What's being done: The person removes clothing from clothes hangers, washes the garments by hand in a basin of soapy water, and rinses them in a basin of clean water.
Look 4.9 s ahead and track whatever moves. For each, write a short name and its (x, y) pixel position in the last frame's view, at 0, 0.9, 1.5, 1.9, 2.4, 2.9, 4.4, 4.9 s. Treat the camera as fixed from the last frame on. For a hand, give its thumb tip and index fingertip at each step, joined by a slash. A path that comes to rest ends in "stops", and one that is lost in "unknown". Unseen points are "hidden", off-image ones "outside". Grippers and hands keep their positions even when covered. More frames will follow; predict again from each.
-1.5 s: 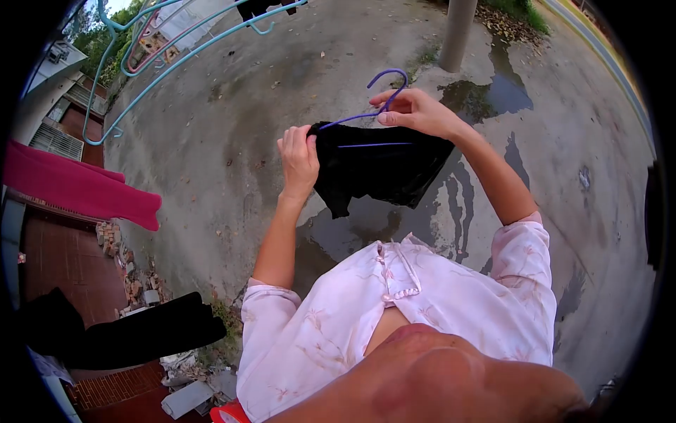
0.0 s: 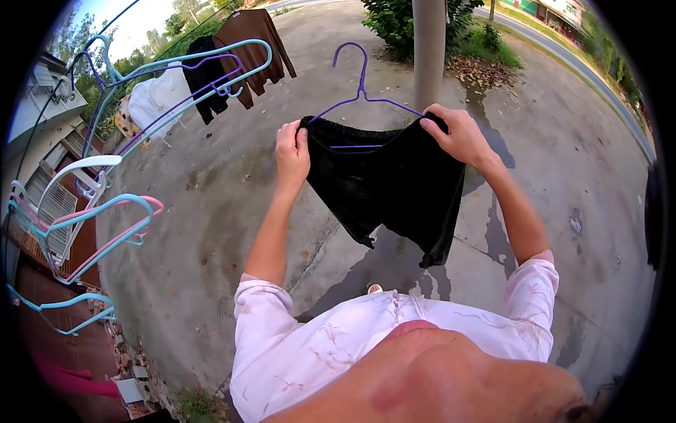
black trousers: (389, 188) (282, 66) (280, 102) (293, 103) (303, 102) (306, 107) (301, 122) (295, 119)
purple plastic hanger: (362, 108) (308, 42) (276, 11) hidden hidden hidden hidden hidden
left hand: (303, 129)/(301, 123) (194, 62)/(177, 62) (197, 109)/(192, 107) (202, 108)/(195, 108) (204, 50)/(199, 50) (192, 60)/(190, 59) (242, 178)/(248, 173) (268, 171)/(267, 174)
right hand: (424, 119)/(429, 116) outside (286, 12)/(291, 8) (315, 10)/(311, 8) (304, 14)/(304, 19) (311, 13)/(310, 9) (334, 165)/(331, 160) (310, 166)/(309, 171)

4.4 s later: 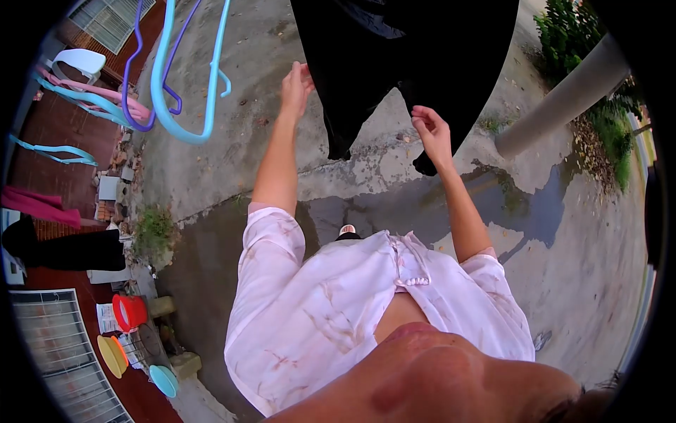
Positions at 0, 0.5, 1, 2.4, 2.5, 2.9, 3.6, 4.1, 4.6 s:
black trousers: (407, 48) (403, 39) (381, 35) (359, 87) (356, 90) (346, 62) (391, 77) (314, 53) (296, 70)
left hand: (306, 62)/(316, 60) (337, 70)/(336, 72) (308, 76)/(307, 77) (326, 135)/(327, 141) (326, 139)/(327, 142) (303, 156)/(300, 152) (411, 146)/(411, 145) (386, 183)/(389, 184) (335, 184)/(338, 186)
right hand: (407, 112)/(409, 104) (385, 93)/(381, 96) (386, 101)/(385, 100) (369, 140)/(373, 143) (368, 152)/(369, 146) (428, 141)/(440, 131) (455, 161)/(455, 163) (404, 199)/(405, 197) (395, 217)/(395, 218)

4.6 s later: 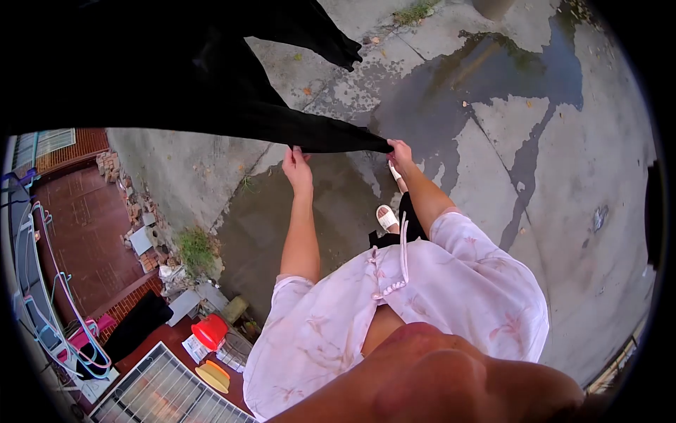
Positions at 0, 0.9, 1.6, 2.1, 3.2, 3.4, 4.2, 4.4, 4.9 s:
black trousers: (174, 69) (286, 26) outside (136, 391) stops
black top: (132, 328) (132, 328) (132, 328) (132, 328) (132, 328) (132, 328) (114, 321) (109, 319) (118, 313)
lilac garment: hidden hidden hidden (94, 379) (102, 374) (104, 373) (121, 350) (127, 343) (105, 327)
left hand: (293, 140)/(299, 140) (313, 115)/(315, 113) (330, 124)/(333, 120) (282, 185)/(282, 180) (160, 341)/(157, 342) (124, 341)/(121, 347) unknown
right hand: (388, 137)/(388, 138) (419, 128)/(417, 127) (441, 124)/(438, 127) (309, 143)/(310, 148) (114, 362)/(108, 368) (101, 373)/(100, 385) unknown

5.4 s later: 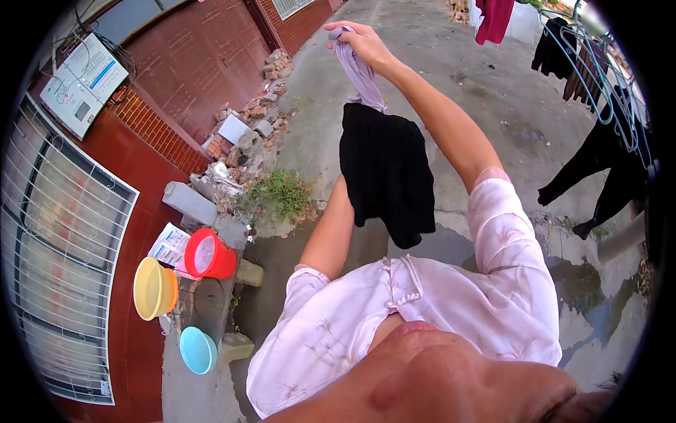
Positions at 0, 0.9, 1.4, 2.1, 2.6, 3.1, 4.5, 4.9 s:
black top: (388, 171) (263, 206) (206, 210) (170, 240) (204, 259) stops
lilac garment: (359, 72) (309, 238) (246, 241) (187, 234) (173, 235) (202, 246) (195, 244) hidden
left hand: (369, 128)/(383, 124) (241, 191)/(252, 180) (191, 209)/(195, 201) (162, 243)/(158, 241) (199, 264)/(195, 272) (197, 259)/(193, 265) (202, 262)/(208, 259) (198, 257)/(198, 257)
right hand: (343, 31)/(326, 24) (293, 229)/(296, 201) (232, 228)/(228, 224) (180, 229)/(179, 227) (176, 227)/(174, 226) (204, 247)/(200, 250) (196, 257)/(201, 258) (205, 245)/(207, 243)

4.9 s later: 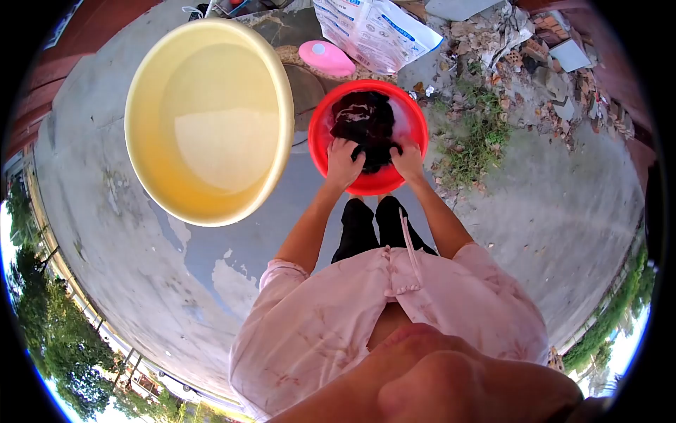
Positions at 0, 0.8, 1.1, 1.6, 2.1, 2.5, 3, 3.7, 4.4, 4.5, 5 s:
black top: (364, 125) (364, 126) (366, 131) (363, 121) (359, 127) (352, 139) (359, 122) (354, 132) stops
left hand: (358, 149)/(358, 141) (356, 147)/(354, 146) (340, 123)/(340, 125) (345, 116)/(355, 113) (364, 146)/(341, 132) (355, 133)/(353, 131) (349, 115)/(362, 111) (364, 145)/(343, 136) (345, 122)/(354, 118) (356, 125)/(353, 122) (363, 147)/(346, 124)
right hand: (389, 142)/(395, 134) (372, 134)/(379, 128) (374, 109)/(385, 94) (349, 137)/(359, 143) (363, 138)/(379, 116) (371, 122)/(378, 118) (355, 134)/(365, 139) (366, 137)/(375, 117) (365, 124)/(372, 132) (376, 121)/(382, 125) (363, 134)/(369, 118)

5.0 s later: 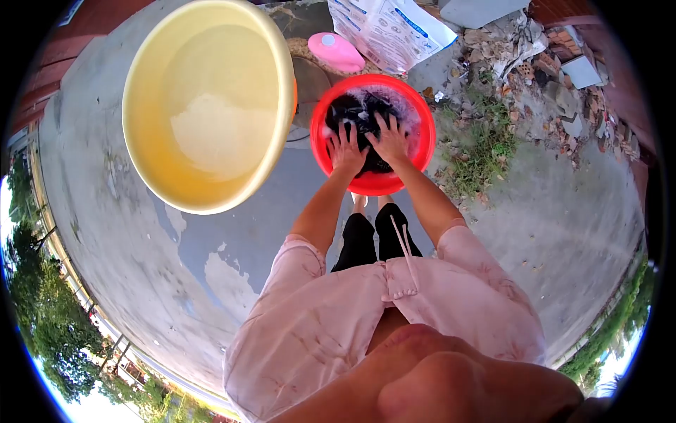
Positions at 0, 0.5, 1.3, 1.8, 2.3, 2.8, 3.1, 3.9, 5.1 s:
black top: (361, 127) (363, 140) (371, 143) (369, 147) (358, 154) (374, 159) (370, 153) (370, 142) (378, 146)
lilac garment: hidden hidden (369, 106) (383, 112) (369, 116) (371, 112) (370, 107) (352, 117) (360, 113)
left hand: (367, 145)/(351, 120) (332, 114)/(350, 116) (361, 143)/(347, 130) (347, 112)/(377, 115) (351, 141)/(350, 129) (363, 144)/(349, 121) (360, 111)/(351, 108) (370, 140)/(353, 131) (367, 143)/(354, 136)
right hand: (368, 132)/(376, 116) (353, 110)/(362, 97) (378, 131)/(400, 108) (367, 130)/(376, 127) (398, 128)/(405, 120) (379, 137)/(384, 119) (379, 160)/(378, 133) (373, 126)/(386, 113) (373, 130)/(378, 119)

